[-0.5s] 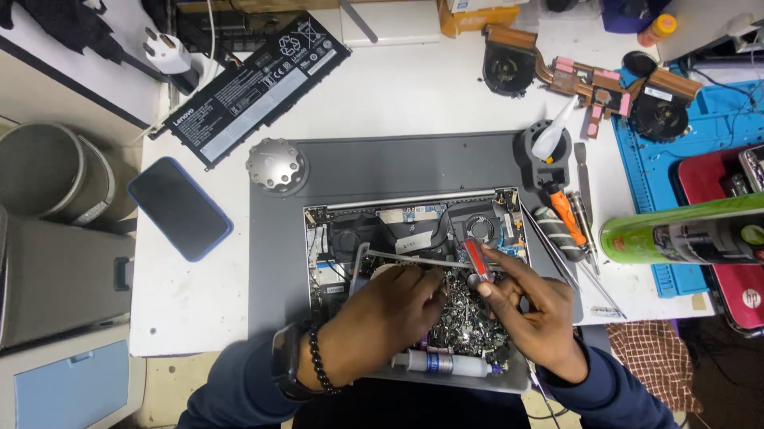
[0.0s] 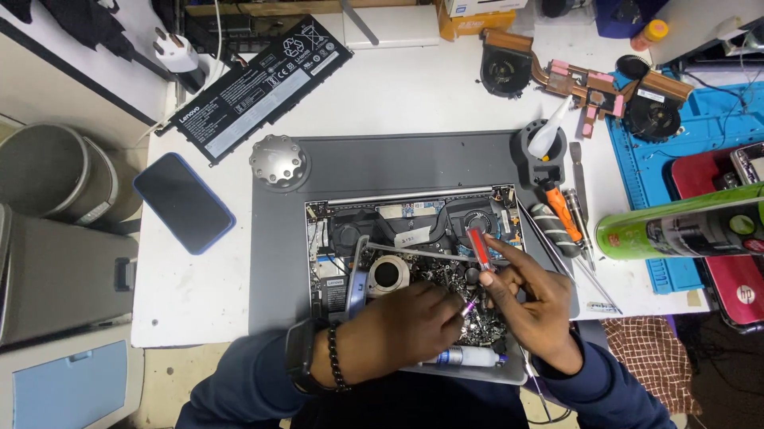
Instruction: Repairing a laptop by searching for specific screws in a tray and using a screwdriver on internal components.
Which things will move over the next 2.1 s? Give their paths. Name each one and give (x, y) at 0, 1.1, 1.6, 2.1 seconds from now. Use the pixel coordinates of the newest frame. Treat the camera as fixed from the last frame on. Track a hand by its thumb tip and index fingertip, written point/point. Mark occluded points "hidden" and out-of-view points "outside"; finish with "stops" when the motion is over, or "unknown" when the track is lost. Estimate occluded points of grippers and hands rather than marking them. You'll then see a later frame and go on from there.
thin purple metallic tool: (467, 309) (464, 314) (465, 311) (457, 321)
left hand: (448, 319)/(449, 319) (443, 317)/(436, 328) (448, 328)/(442, 334) (437, 301)/(443, 299)

